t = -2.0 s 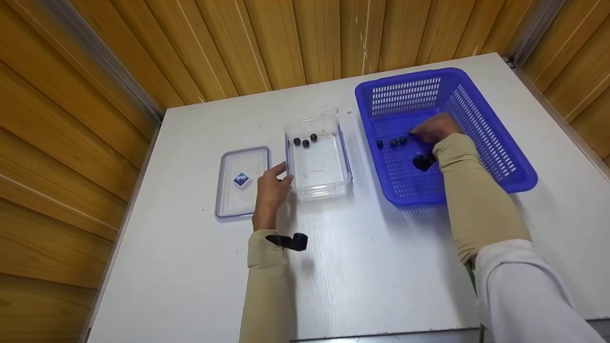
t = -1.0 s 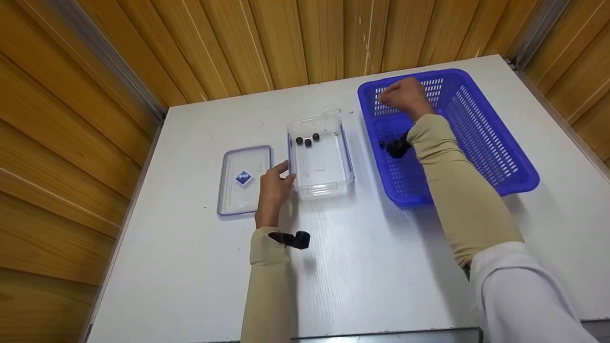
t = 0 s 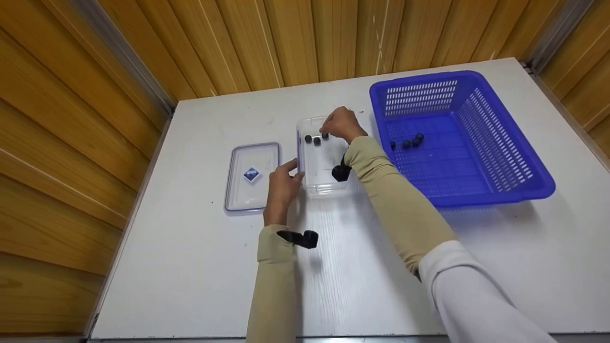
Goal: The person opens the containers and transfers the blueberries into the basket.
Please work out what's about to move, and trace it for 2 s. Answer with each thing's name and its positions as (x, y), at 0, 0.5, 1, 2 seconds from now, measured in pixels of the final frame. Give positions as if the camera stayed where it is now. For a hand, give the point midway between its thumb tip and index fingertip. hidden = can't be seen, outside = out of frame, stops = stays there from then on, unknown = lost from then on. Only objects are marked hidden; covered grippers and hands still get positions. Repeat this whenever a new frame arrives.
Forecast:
right hand: (328, 133) (326, 140) (325, 141) (318, 144)

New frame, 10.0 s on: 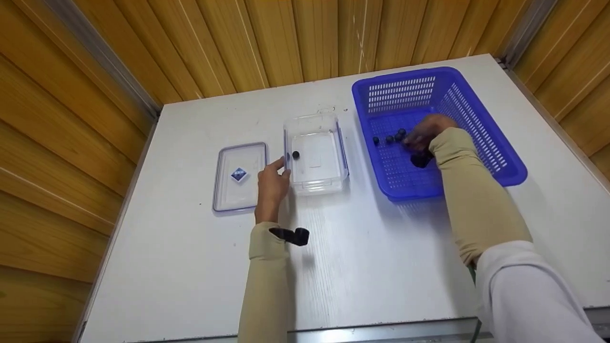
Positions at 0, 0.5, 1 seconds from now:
blueberry: (406, 145) (387, 159) (387, 159)
right hand: (412, 146) (411, 142) (399, 121)

